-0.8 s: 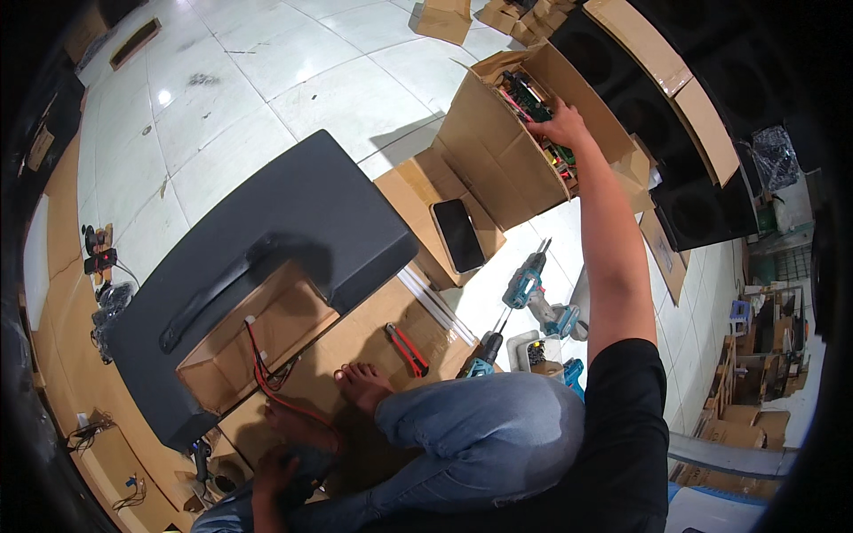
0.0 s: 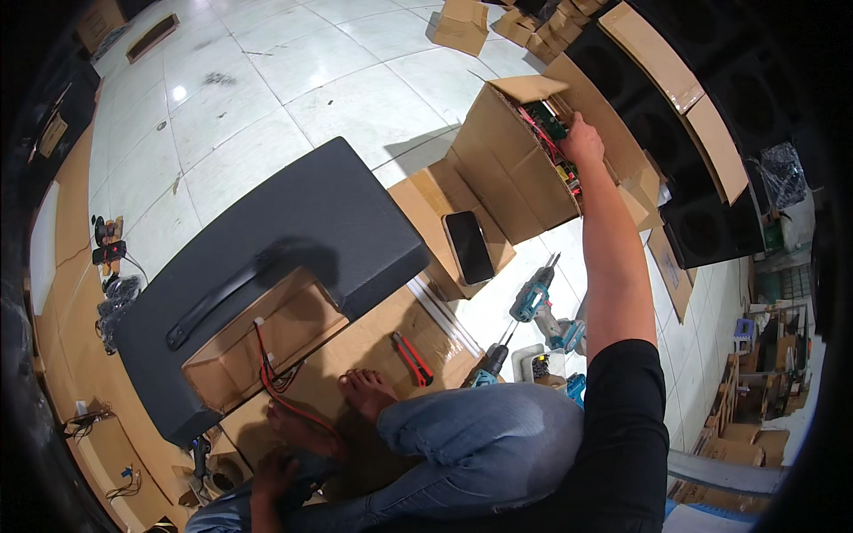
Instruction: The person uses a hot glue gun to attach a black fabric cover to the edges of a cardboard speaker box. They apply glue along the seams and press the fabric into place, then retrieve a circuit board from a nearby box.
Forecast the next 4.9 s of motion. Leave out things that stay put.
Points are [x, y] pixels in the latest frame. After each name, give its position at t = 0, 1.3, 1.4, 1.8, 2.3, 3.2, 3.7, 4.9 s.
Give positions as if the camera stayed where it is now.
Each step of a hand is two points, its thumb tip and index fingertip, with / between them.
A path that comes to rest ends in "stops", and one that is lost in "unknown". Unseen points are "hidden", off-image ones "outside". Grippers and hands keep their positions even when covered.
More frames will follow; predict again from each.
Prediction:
amplifier circuit board with gold panel: [554, 137] [648, 156] [663, 164] [714, 155] [274, 504] outside outside [225, 523]
open brown cardboard box: [536, 144] [597, 205] [604, 204] [625, 263] stops
red and black speaker cable: [268, 377] [268, 377] [268, 377] [268, 377] [278, 379] [298, 382] [273, 417] [256, 440]
left hand: [297, 465]/[289, 450] [300, 460]/[290, 440] [301, 459]/[291, 438] [325, 465]/[308, 432] [277, 499]/[325, 472] outside outside [176, 484]/[179, 431]
right hand: [560, 141]/[574, 119] [679, 155]/[685, 140] [694, 159]/[703, 144] [777, 168]/[786, 139] outside [305, 371]/[319, 356] [252, 385]/[250, 358] [378, 492]/[352, 483]

